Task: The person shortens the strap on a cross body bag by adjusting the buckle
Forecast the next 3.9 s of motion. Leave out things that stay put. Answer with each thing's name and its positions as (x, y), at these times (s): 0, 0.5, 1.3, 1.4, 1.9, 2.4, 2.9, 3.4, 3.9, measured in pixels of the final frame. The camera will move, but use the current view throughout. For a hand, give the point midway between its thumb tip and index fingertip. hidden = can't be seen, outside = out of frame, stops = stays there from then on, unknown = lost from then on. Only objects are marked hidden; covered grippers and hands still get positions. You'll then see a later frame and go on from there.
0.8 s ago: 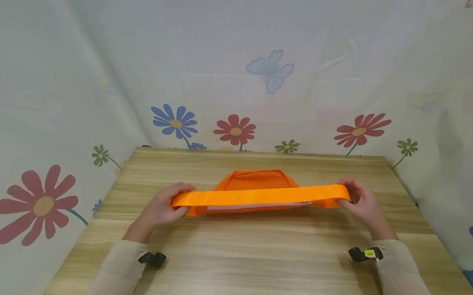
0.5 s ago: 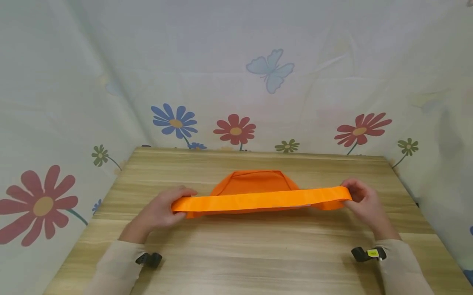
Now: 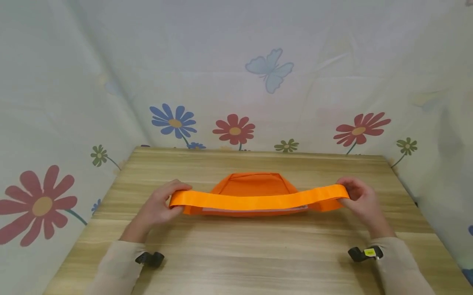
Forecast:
orange cross body bag: (256, 195) (257, 193) (259, 190) (259, 189) (260, 189) (256, 187) stops
right hand: (330, 189) (326, 194) (332, 199) (331, 200) (328, 199) (321, 202) (319, 200) (316, 204) (313, 203)

